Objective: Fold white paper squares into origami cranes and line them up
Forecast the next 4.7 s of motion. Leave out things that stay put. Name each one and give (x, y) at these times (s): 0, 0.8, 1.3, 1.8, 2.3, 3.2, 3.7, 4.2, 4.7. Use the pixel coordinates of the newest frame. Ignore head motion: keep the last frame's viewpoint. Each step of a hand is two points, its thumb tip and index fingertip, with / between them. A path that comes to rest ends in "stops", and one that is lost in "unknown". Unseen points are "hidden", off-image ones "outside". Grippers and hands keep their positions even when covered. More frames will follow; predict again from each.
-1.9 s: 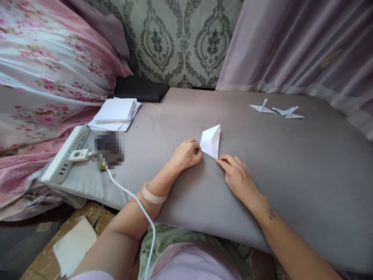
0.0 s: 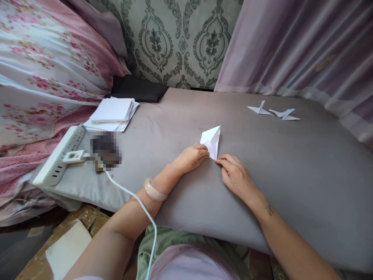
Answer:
white folded paper: (212, 142) (211, 142) (210, 141) (210, 139) (210, 139) (211, 143) (208, 141) (200, 136) (206, 132)
left hand: (209, 156)/(210, 160) (208, 157)/(211, 160) (206, 156)/(210, 160) (206, 156)/(210, 160) (205, 156)/(211, 159) (202, 157)/(215, 162) (194, 139)/(200, 137) (197, 140)/(193, 135) (193, 128)/(196, 130)
right hand: (226, 166)/(215, 163) (214, 161)/(217, 161) (215, 159)/(215, 163) (217, 159)/(214, 161) (219, 160)/(213, 160) (226, 167)/(217, 164) (221, 153)/(219, 149) (201, 157)/(193, 147) (213, 151)/(207, 148)

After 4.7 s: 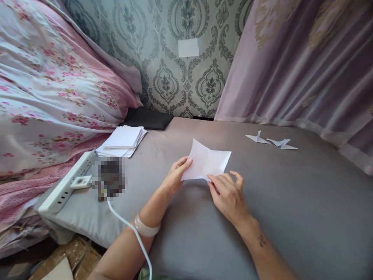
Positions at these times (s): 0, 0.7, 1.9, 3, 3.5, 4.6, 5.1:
white folded paper: (205, 163) (213, 174) (215, 185) (212, 177) (212, 178) (202, 173) (199, 176)
left hand: (193, 159)/(196, 160) (204, 169)/(208, 170) (214, 183)/(218, 178) (208, 175)/(213, 171) (209, 178)/(215, 173) (193, 161)/(198, 159) (199, 165)/(202, 165)
right hand: (212, 183)/(207, 179) (208, 185)/(201, 182) (220, 178)/(216, 185) (209, 187)/(210, 178) (215, 183)/(212, 183) (217, 189)/(213, 176) (209, 190)/(202, 189)

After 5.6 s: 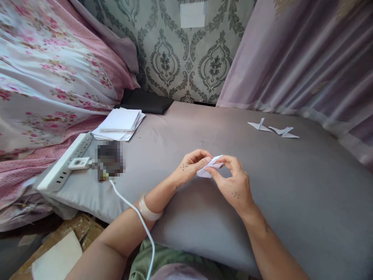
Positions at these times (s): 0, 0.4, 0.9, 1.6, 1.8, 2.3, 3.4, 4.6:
white folded paper: (210, 166) (213, 166) (206, 151) (218, 157) (217, 157) (216, 158) (211, 165) (214, 165)
left hand: (212, 159)/(212, 161) (212, 160)/(220, 161) (204, 149)/(209, 146) (209, 162)/(215, 159) (209, 162)/(217, 160) (207, 166)/(211, 167) (209, 172)/(208, 174) (213, 167)/(212, 165)
right hand: (209, 168)/(217, 162) (214, 165)/(222, 158) (215, 165)/(216, 161) (224, 166)/(222, 160) (225, 167)/(220, 161) (225, 167)/(220, 164) (218, 171)/(218, 173) (219, 167)/(217, 167)

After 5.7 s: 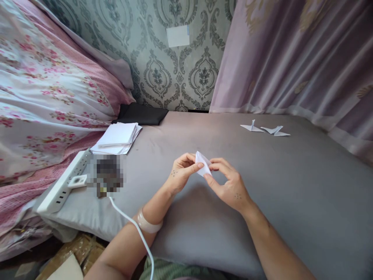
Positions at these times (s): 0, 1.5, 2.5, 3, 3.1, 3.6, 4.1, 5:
white folded paper: (203, 165) (208, 173) (206, 177) (206, 168) (205, 167) (202, 170) (202, 179) (205, 165)
left hand: (203, 165)/(197, 166) (211, 174)/(209, 174) (212, 171)/(210, 170) (208, 170)/(206, 171) (207, 168)/(205, 169) (204, 171)/(206, 171) (210, 171)/(207, 173) (203, 162)/(200, 162)
right hand: (208, 174)/(208, 172) (210, 168)/(210, 170) (211, 166)/(214, 160) (209, 169)/(209, 169) (210, 169)/(210, 163) (210, 172)/(206, 171) (212, 166)/(211, 163) (208, 167)/(209, 160)

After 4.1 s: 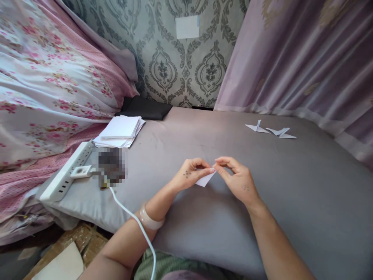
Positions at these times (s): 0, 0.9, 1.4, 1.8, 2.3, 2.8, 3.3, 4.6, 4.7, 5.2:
white folded paper: (206, 177) (210, 163) (215, 164) (212, 162) (216, 162) (214, 165) (216, 163) (210, 171) (210, 172) (208, 174)
left hand: (216, 170)/(211, 172) (208, 160)/(205, 161) (215, 169)/(214, 164) (213, 166)/(210, 164) (210, 168)/(211, 161) (212, 168)/(213, 166) (210, 170)/(215, 168) (210, 169)/(211, 166) (210, 168)/(210, 162) (213, 168)/(213, 167)
right hand: (217, 165)/(216, 162) (213, 166)/(214, 159) (217, 166)/(218, 155) (221, 164)/(223, 164) (219, 166)/(222, 166) (217, 170)/(216, 164) (220, 173)/(216, 169) (218, 170)/(214, 166) (218, 169)/(215, 168) (218, 170)/(214, 170)

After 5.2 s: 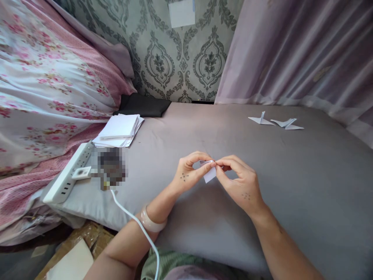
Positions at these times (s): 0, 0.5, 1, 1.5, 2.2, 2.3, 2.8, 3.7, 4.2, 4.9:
white folded paper: (209, 171) (212, 171) (212, 172) (219, 160) (212, 159) (213, 162) (208, 164) (214, 162) (220, 168) (219, 163)
left hand: (215, 165)/(214, 164) (211, 159)/(212, 159) (210, 158)/(207, 161) (215, 164)/(212, 155) (216, 166)/(213, 163) (221, 172)/(217, 165) (209, 150)/(208, 163) (217, 168)/(214, 172) (220, 175)/(217, 178) (210, 161)/(211, 162)
right hand: (220, 166)/(216, 167) (217, 165)/(215, 165) (212, 165)/(213, 165) (222, 158)/(221, 155) (212, 167)/(212, 166) (215, 169)/(215, 169) (210, 169)/(214, 178) (214, 164)/(212, 167) (221, 161)/(220, 166) (220, 165)/(214, 164)

